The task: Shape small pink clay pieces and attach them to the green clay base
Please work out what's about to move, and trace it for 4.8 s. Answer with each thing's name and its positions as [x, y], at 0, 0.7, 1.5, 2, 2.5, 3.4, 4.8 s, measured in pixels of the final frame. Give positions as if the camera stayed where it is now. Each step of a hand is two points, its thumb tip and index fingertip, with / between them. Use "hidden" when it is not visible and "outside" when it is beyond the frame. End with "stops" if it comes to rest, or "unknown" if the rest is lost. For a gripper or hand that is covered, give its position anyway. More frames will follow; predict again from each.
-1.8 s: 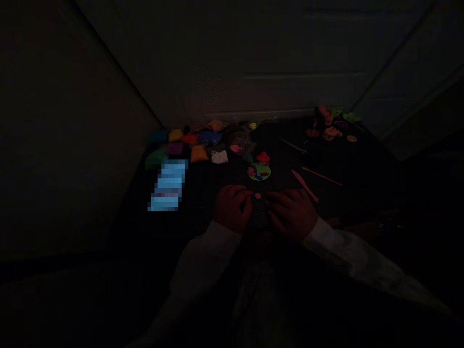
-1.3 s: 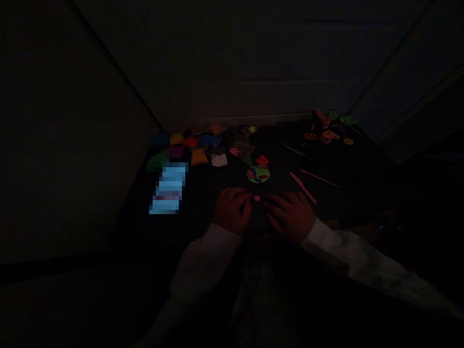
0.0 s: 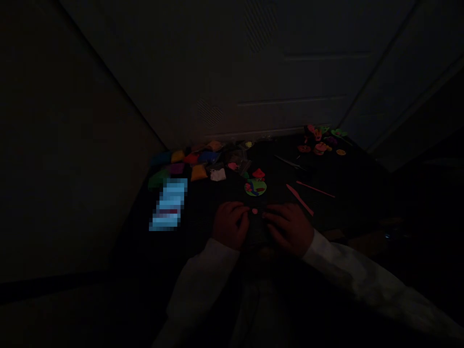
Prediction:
small pink clay piece: hidden [264, 212] [259, 212] [256, 220] [256, 220] [261, 217] [258, 217]
left hand: [246, 214]/[250, 209] [257, 217]/[258, 211] [255, 216]/[256, 214] [251, 220]/[255, 221] [253, 222]/[256, 222] [258, 224]/[258, 218] [256, 221]/[256, 219]
right hand: [271, 228]/[264, 214] [269, 215]/[266, 211] [266, 216]/[262, 211] [268, 228]/[259, 223] [266, 229]/[258, 222] [265, 221]/[264, 220] [262, 221]/[260, 218]

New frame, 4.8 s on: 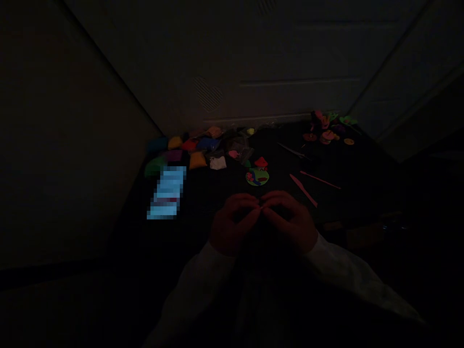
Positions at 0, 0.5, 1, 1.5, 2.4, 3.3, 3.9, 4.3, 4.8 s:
small pink clay piece: [261, 208] [262, 207] [259, 207] [261, 208] [263, 203] [264, 198] [260, 201] stops
left hand: [259, 212]/[259, 210] [260, 214]/[260, 209] [257, 214]/[258, 212] [259, 214]/[259, 211] [246, 206]/[248, 203] [252, 205]/[256, 200] [250, 208]/[257, 201] stops
right hand: [266, 212]/[263, 209] [266, 210]/[264, 209] [264, 212]/[261, 208] [265, 210]/[263, 209] [269, 204]/[267, 204] [267, 198]/[268, 198] [263, 200]/[264, 200] stops

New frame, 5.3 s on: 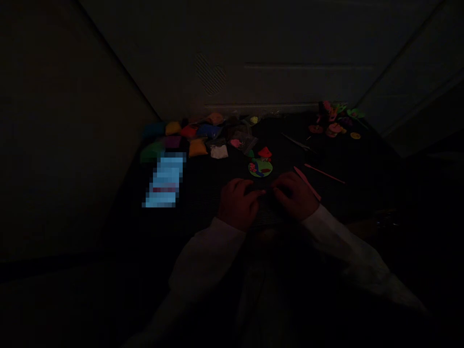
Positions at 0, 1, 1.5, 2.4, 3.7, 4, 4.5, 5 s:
small pink clay piece: hidden hidden hidden hidden [244, 197] [245, 199] [255, 199] [258, 195]
left hand: [255, 200]/[263, 191] [255, 200]/[261, 192] [255, 200]/[262, 192] [252, 200]/[258, 193] [240, 197]/[241, 191] [245, 200]/[245, 197] [256, 203]/[253, 199] [258, 199]/[260, 195]
right hand: [275, 190]/[270, 188] [272, 200]/[264, 192] [274, 199]/[266, 192] [272, 201]/[262, 191] [279, 197]/[268, 189] [285, 192]/[275, 185] [287, 191]/[279, 185] [287, 190]/[279, 185]

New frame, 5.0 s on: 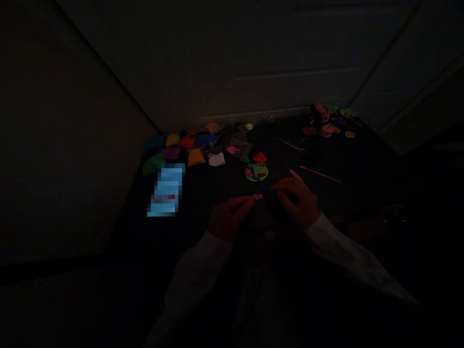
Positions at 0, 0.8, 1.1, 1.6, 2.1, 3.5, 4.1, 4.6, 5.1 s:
small pink clay piece: [253, 200] [251, 203] [252, 203] [253, 209] [258, 210] hidden hidden hidden hidden
left hand: [252, 204]/[255, 199] [249, 202]/[249, 202] [251, 203]/[251, 202] [247, 201]/[251, 209] [257, 211]/[258, 214] [229, 193]/[239, 198] stops
right hand: [281, 194]/[273, 189] [280, 193]/[272, 188] [280, 193]/[272, 188] [274, 205]/[269, 198] [262, 218]/[257, 211] [284, 210]/[278, 199] [281, 213]/[278, 200] [281, 211]/[277, 200] [285, 210]/[278, 199]

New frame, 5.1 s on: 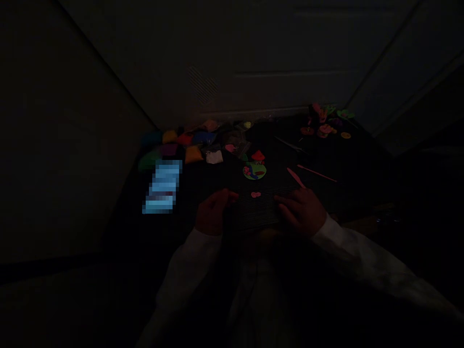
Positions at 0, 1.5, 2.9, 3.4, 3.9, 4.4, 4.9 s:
small pink clay piece: hidden [275, 197] [275, 194] [275, 194] [263, 203] [262, 204] [264, 207]
left hand: [227, 191]/[237, 196] [227, 191]/[237, 196] [229, 193]/[237, 197] [235, 195]/[238, 195] [260, 209]/[260, 202] [255, 213]/[261, 206] [253, 210]/[257, 203]
right hand: [282, 208]/[276, 197] [282, 209]/[275, 198] [279, 198]/[275, 195] [278, 198]/[275, 195] [267, 207]/[263, 201] [273, 200]/[268, 204] [268, 206]/[267, 207]

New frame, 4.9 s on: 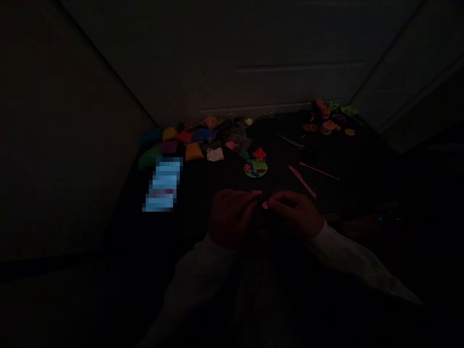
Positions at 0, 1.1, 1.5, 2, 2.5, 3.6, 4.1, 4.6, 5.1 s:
small pink clay piece: [265, 205] [262, 205] [261, 206] [264, 198] [261, 188] [261, 193] stops
left hand: [254, 208]/[258, 201] [261, 213]/[261, 208] [261, 212]/[261, 209] [258, 206]/[258, 203] [258, 194]/[256, 193] [259, 198]/[259, 197] stops
right hand: [269, 204]/[268, 205] [266, 208]/[264, 207] [266, 208]/[264, 207] [267, 200]/[266, 200] [265, 192]/[263, 190] [263, 195]/[262, 196] stops

